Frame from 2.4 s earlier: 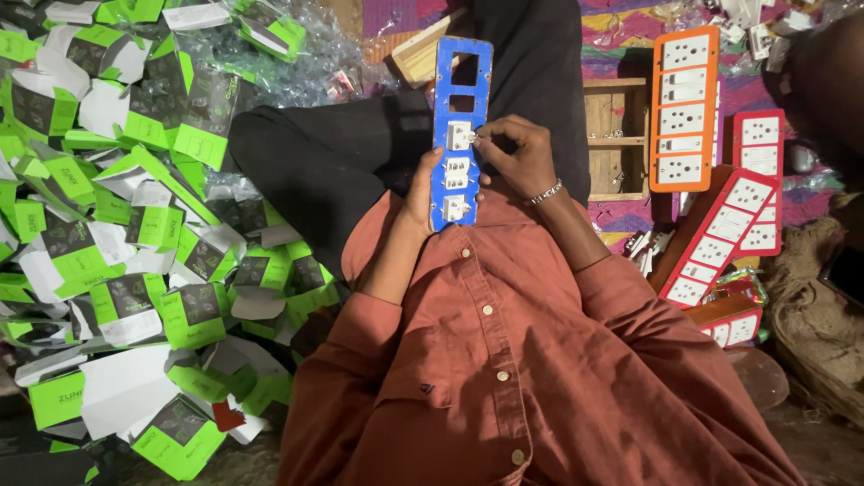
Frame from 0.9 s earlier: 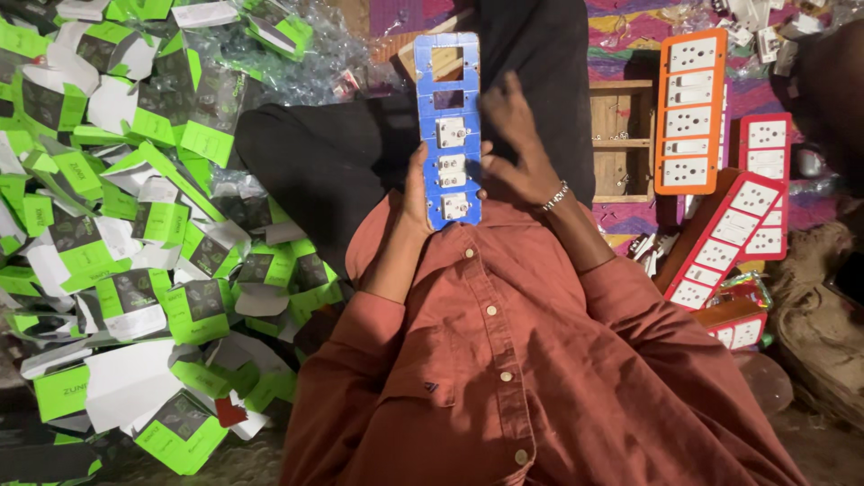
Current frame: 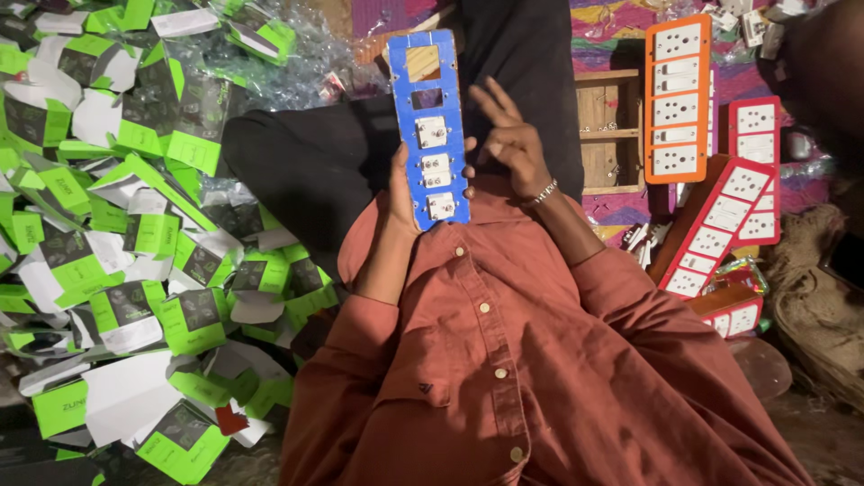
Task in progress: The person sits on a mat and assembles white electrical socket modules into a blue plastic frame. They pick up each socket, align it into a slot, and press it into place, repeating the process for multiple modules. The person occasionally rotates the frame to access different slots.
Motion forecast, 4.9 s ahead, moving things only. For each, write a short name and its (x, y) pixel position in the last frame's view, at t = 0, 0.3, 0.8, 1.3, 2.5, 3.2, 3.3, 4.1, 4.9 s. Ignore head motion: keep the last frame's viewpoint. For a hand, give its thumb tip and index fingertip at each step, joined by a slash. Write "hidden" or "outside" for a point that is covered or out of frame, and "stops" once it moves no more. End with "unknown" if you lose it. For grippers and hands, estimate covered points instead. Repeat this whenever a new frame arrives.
blue plastic socket frame: (431, 130) (427, 132) (357, 128) (469, 151) (473, 147) (473, 149) (475, 152) (449, 133) (450, 126)
left hand: (400, 141)/(457, 132) (398, 145)/(443, 138) (375, 155)/(365, 128) (477, 189)/(458, 143) (479, 174)/(462, 137) (477, 173)/(464, 137) (482, 183)/(469, 141) (457, 166)/(454, 141) (442, 154)/(444, 123)
right hand: (494, 154)/(467, 141) (457, 167)/(440, 121) (589, 135)/(591, 127) (614, 164)/(613, 162) (491, 172)/(487, 164) (482, 189)/(484, 169) (494, 189)/(488, 170) (607, 158)/(622, 159) (480, 147)/(480, 136)

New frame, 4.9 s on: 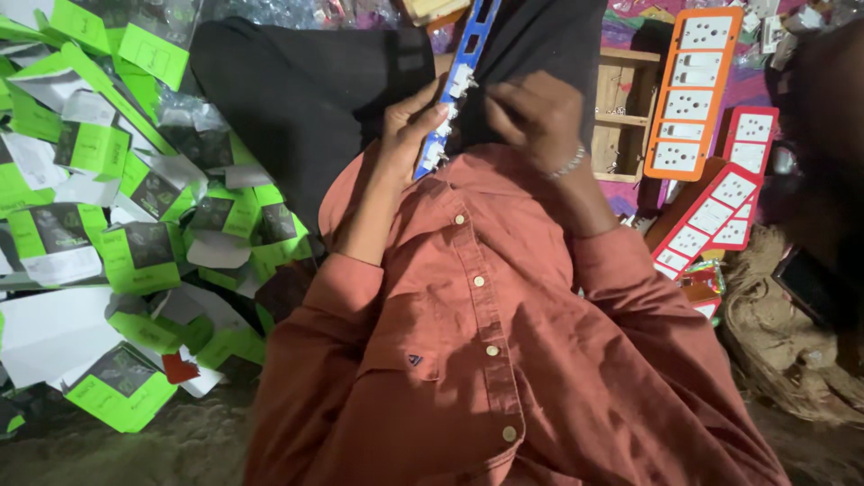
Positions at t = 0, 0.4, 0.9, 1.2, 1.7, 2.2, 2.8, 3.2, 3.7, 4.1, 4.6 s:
blue plastic socket frame: (458, 78) (467, 85) (474, 84) (474, 85) (477, 93) (484, 95) (485, 97) (483, 95) (485, 99) (480, 95) (465, 91)
left hand: (446, 108)/(451, 74) (456, 115)/(460, 82) (461, 120)/(464, 87) (459, 119)/(463, 88) (460, 127)/(464, 95) (463, 130)/(468, 97) (465, 132)/(471, 98) (464, 129)/(470, 96) (466, 132)/(472, 97) (463, 127)/(470, 95) (446, 123)/(450, 94)
right hand: (492, 106)/(494, 94) (475, 101)/(478, 87) (478, 90)/(485, 82) (483, 87)/(490, 70) (490, 93)/(498, 76) (494, 87)/(501, 80) (496, 92)/(503, 80) (489, 99)/(503, 85) (490, 92)/(503, 82) (481, 102)/(498, 82) (466, 104)/(483, 69)

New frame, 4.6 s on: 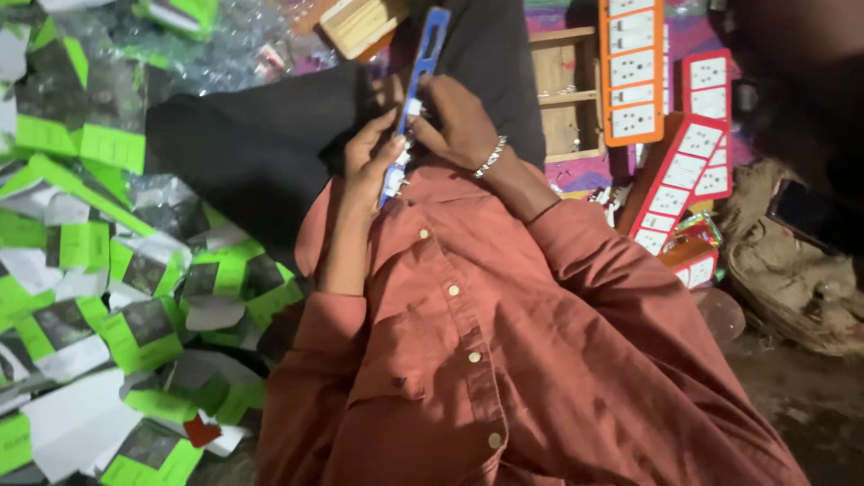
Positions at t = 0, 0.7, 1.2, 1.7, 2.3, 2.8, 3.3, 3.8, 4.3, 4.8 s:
blue plastic socket frame: (410, 108) (421, 118) (437, 136) (444, 138) (452, 140) (450, 139) (446, 136) (426, 131) stops
white switch module: hidden hidden hidden (472, 126) (491, 118) (483, 123) (476, 122) (451, 117) (457, 113) (461, 115)
left hand: (402, 141)/(401, 113) (424, 168)/(398, 107) (433, 171)/(427, 128) (440, 180)/(445, 145) (447, 177)/(451, 143) (448, 175)/(453, 135) (472, 158)/(460, 109) (460, 144)/(435, 94) (459, 133)/(444, 91) (461, 138)/(444, 99)
right hand: (413, 120)/(419, 83) (505, 135)/(516, 129) (579, 215)/(590, 191) (458, 134)/(470, 99) (508, 127)/(521, 123) (496, 120)/(516, 142) (580, 119)/(590, 120) (579, 121)/(576, 115) (587, 111)/(583, 105) (507, 110)/(507, 103)

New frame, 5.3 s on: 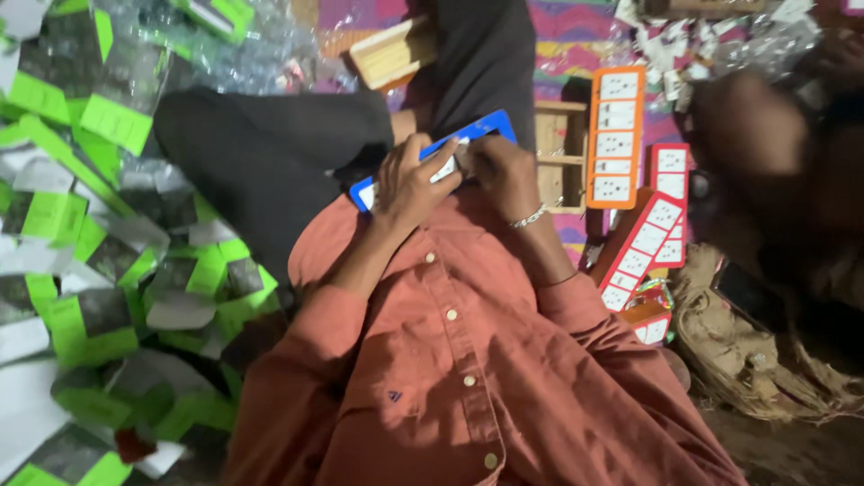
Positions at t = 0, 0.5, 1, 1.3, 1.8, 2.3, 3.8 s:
right hand: (475, 157)/(476, 151) (469, 152)/(469, 143) (479, 154)/(474, 140) (483, 134)/(487, 134) (475, 136)/(473, 125) (461, 139)/(466, 135) (556, 177)/(557, 178)

